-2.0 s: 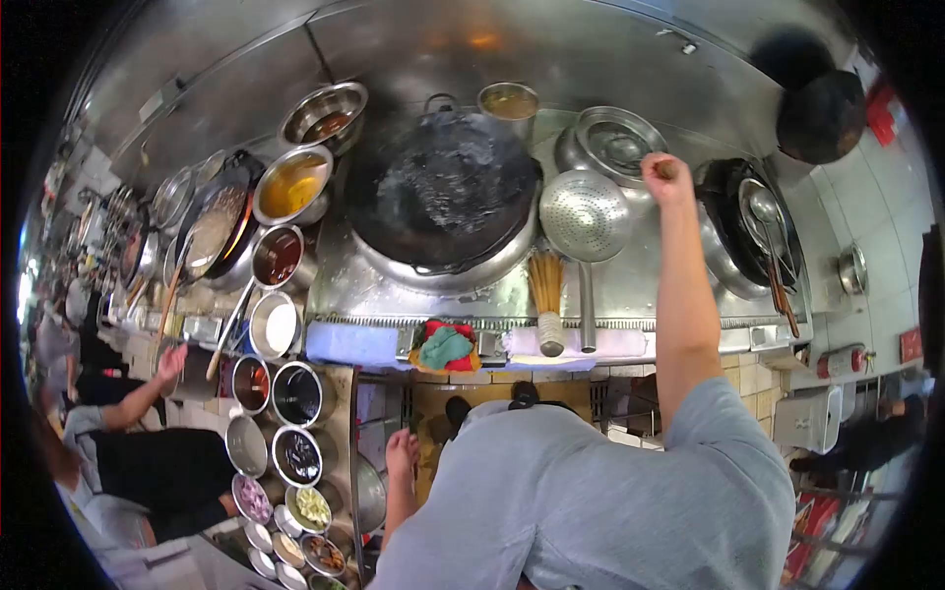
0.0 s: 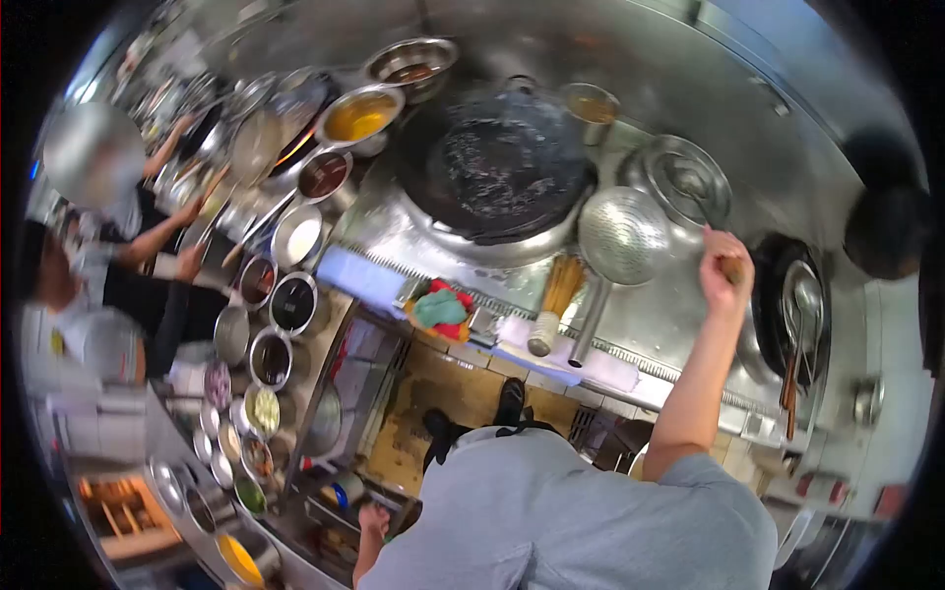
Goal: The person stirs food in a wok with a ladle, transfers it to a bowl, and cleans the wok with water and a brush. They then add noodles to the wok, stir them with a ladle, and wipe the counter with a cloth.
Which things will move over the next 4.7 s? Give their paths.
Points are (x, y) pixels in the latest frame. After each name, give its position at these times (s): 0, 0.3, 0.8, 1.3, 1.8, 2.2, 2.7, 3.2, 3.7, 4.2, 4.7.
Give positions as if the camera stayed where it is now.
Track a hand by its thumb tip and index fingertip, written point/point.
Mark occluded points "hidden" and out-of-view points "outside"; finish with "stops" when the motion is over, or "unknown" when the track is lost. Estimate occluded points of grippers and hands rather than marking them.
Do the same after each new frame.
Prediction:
long steel ladle with wooden handle: (703, 211) (661, 194) (602, 217) hidden hidden hidden hidden (587, 357) stops
small steel bowl: hidden hidden hidden hidden outside outside outside (361, 454) (347, 224) (368, 460) outside
white noodle bundles: hidden hidden hidden hidden outside outside outside (359, 422) (464, 191) (471, 184) (471, 184)
left hand: (377, 501)/(382, 504) (416, 470)/(417, 469) (446, 547)/(450, 546) (446, 565)/(447, 561) outside outside outside (351, 464)/(351, 457) (355, 244)/(343, 243) (377, 477)/(376, 477) outside
right hand: (730, 235)/(711, 223) (708, 231)/(675, 204) (604, 268)/(603, 274) (591, 354)/(597, 345) (326, 488)/(314, 476) outside outside (386, 432)/(336, 433) (519, 230)/(506, 182) (414, 472)/(377, 467) (373, 536)/(350, 540)

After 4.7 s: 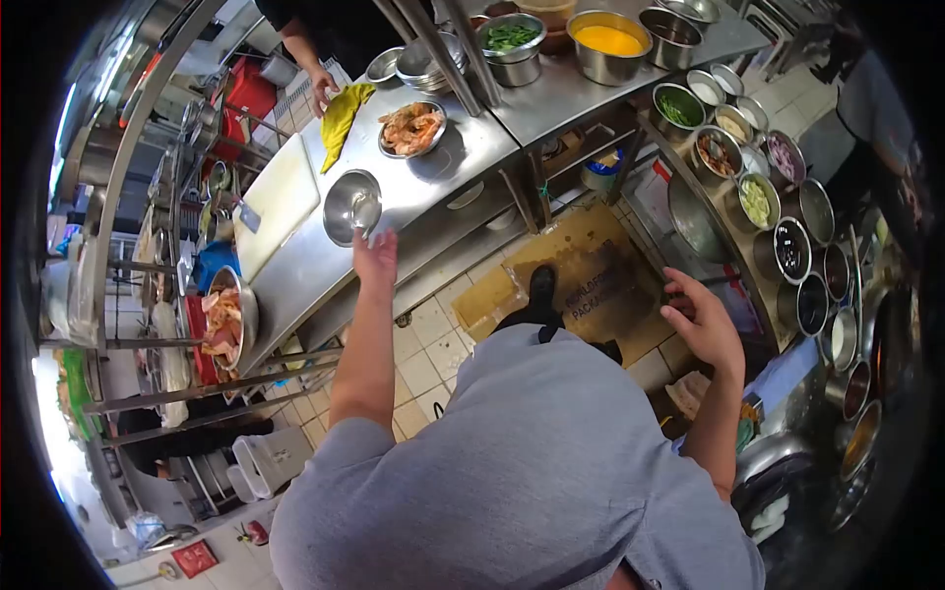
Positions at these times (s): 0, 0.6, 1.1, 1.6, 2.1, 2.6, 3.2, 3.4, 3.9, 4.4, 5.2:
long steel ladle with wooden handle: (632, 537) (632, 537) (632, 537) (632, 537) (634, 534) (675, 583) (749, 557) (745, 560) (744, 547) (713, 565) (619, 533)
small steel bowl: (353, 208) (371, 182) hidden hidden hidden hidden hidden hidden hidden hidden hidden
white noodle bundles: (769, 518) (769, 518) (781, 517) (777, 518) (777, 518) (777, 518) (773, 515) (768, 516) (756, 534) (759, 532) (764, 525)
left hand: (370, 229)/(374, 229) (557, 240)/(557, 243) (591, 273)/(583, 276) (537, 261)/(535, 267) (639, 220)/(640, 228) (600, 233)/(597, 237) (610, 285)/(606, 286) (594, 303)/(590, 301) (567, 283)/(562, 283) (565, 263)/(563, 264) (613, 230)/(603, 236)
right hand: (669, 314)/(673, 274) (631, 299)/(645, 264) (798, 525)/(795, 531) (684, 326)/(685, 322) (585, 518)/(595, 498) (654, 554)/(652, 552) (714, 551)/(718, 551) (710, 569)/(715, 572) (693, 560)/(703, 558) (657, 582)/(669, 589) (606, 514)/(611, 529)

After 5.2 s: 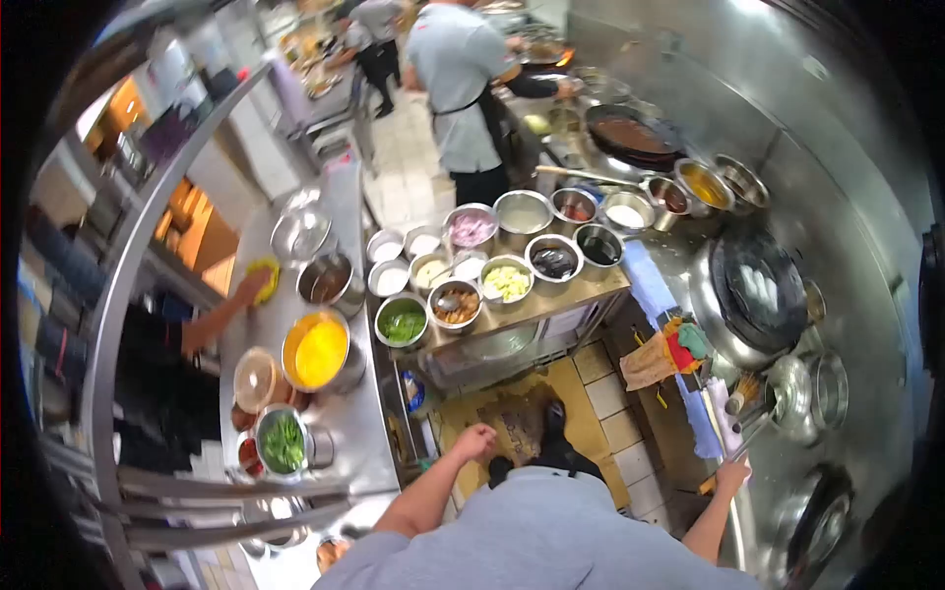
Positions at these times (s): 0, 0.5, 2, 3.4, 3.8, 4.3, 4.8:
long steel ladle with wooden handle: (749, 440) hidden hidden (747, 441) (747, 441) (786, 427) (826, 407)
left hand: (492, 430)/(494, 440) (419, 454)/(424, 453) (469, 483)/(469, 485) (594, 490)/(589, 486) (564, 468)/(556, 469) (529, 430)/(526, 430) (590, 411)/(590, 413)
right hand: (732, 457)/(745, 449) (501, 336)/(492, 329) (523, 379)/(528, 379) (647, 546)/(642, 549) (661, 514)/(648, 515) (781, 432)/(777, 436) (820, 407)/(819, 408)

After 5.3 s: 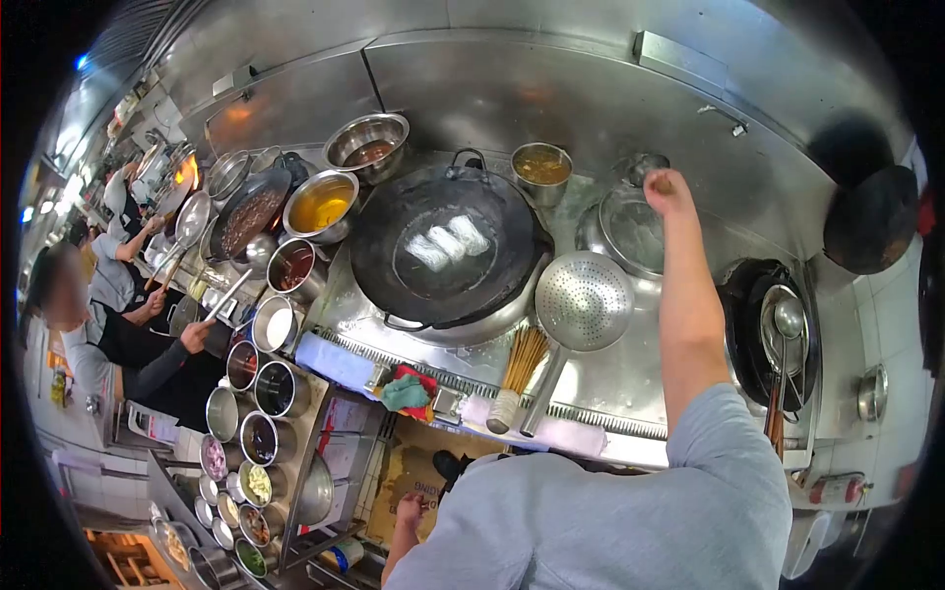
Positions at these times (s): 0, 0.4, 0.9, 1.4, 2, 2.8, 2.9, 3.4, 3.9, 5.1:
long steel ladle with wooden handle: (650, 173) (653, 264) (680, 192) (653, 262) (594, 126) (636, 231) (613, 202) (534, 116) (673, 243) (487, 430)
left hand: (419, 493)/(422, 495) (391, 480)/(393, 481) (399, 492)/(402, 492) (396, 487)/(399, 488) (401, 512)/(402, 514) (394, 504)/(396, 504) (399, 509)/(401, 511) (403, 526)/(405, 529) (407, 509)/(410, 511) (346, 505)/(349, 505)
right hand: (661, 171)/(663, 176) (650, 272)/(649, 277) (667, 206)/(666, 208) (670, 258)/(675, 263) (598, 134)/(602, 142) (661, 205)/(667, 217) (642, 173)/(649, 188) (540, 126)/(545, 128) (668, 267)/(675, 267) (512, 436)/(514, 448)

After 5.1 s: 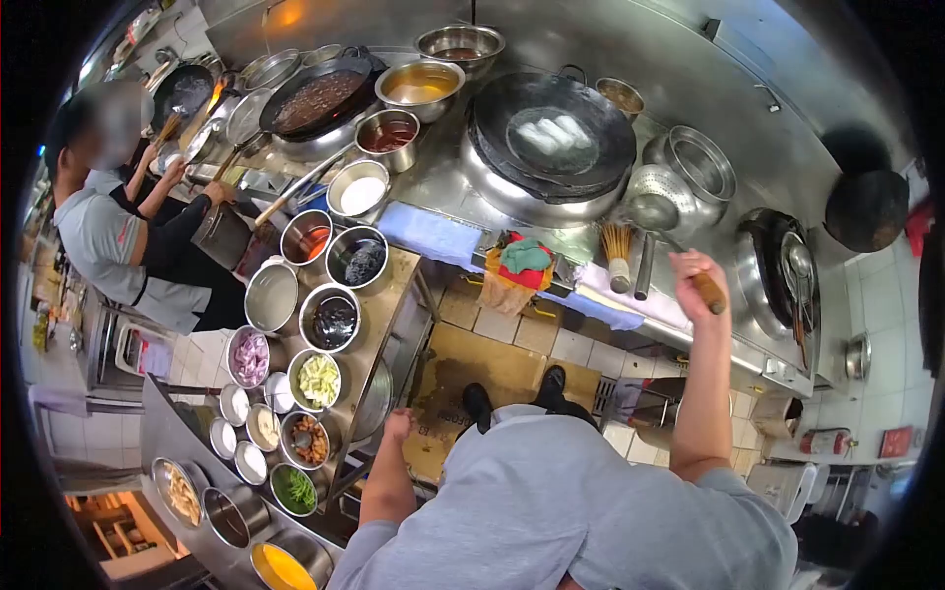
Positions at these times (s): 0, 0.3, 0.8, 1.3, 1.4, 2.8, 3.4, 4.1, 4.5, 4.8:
long steel ladle with wooden handle: (675, 246) (613, 247) (680, 265) (658, 291) stops
green cloth: (524, 255) (524, 255) (524, 255) (524, 255) (524, 255) (538, 256) (422, 387) (402, 372) (405, 369) (405, 348)
red and yellow cloth: (524, 274) (524, 274) (524, 274) (524, 274) (524, 274) (524, 274) (510, 258) (480, 220) (442, 316) (516, 247)
left hand: (408, 410)/(413, 409) (434, 410)/(438, 409) (419, 428)/(421, 429) (435, 434)/(430, 437) (442, 421)/(433, 424) (534, 267)/(533, 243) (425, 386)/(428, 381) (403, 371)/(411, 368) (407, 371)/(414, 366) (406, 346)/(419, 343)
right hand: (693, 251)/(698, 258) (642, 254)/(618, 254) (671, 295)/(683, 279) (659, 381)/(652, 378) (641, 421)/(632, 422) (550, 489)/(551, 487) (517, 265)/(518, 247) (475, 226)/(478, 226) (451, 308)/(445, 309) (523, 251)/(519, 237)

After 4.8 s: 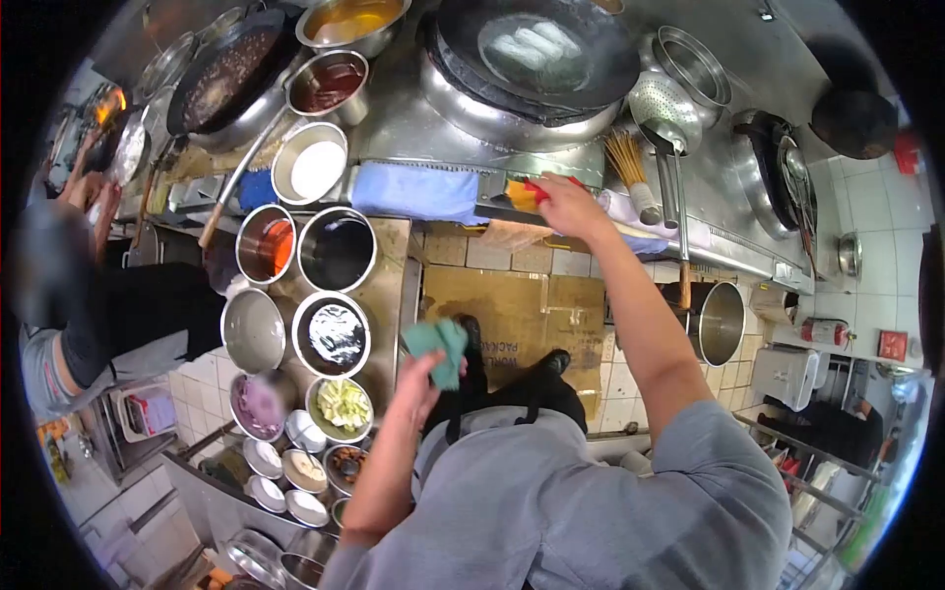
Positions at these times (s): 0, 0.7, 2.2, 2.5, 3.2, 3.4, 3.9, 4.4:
green cloth: (436, 350) (371, 165) (559, 187) (554, 200) (543, 202) stops
red and yellow cloth: (532, 192) (576, 213) (541, 214) stops
left hand: (441, 353)/(450, 339) (381, 155)/(358, 155) (566, 203)/(551, 159) (563, 223)/(549, 175) (540, 425)/(535, 414) (515, 400)/(507, 388) (487, 468)/(476, 464) outside
right hand: (547, 200)/(536, 181) (606, 193)/(604, 182) (538, 310)/(540, 289) (586, 445)/(586, 444) (613, 370)/(606, 368) (582, 391)/(580, 387) (588, 438)/(585, 437) (507, 495)/(496, 479)

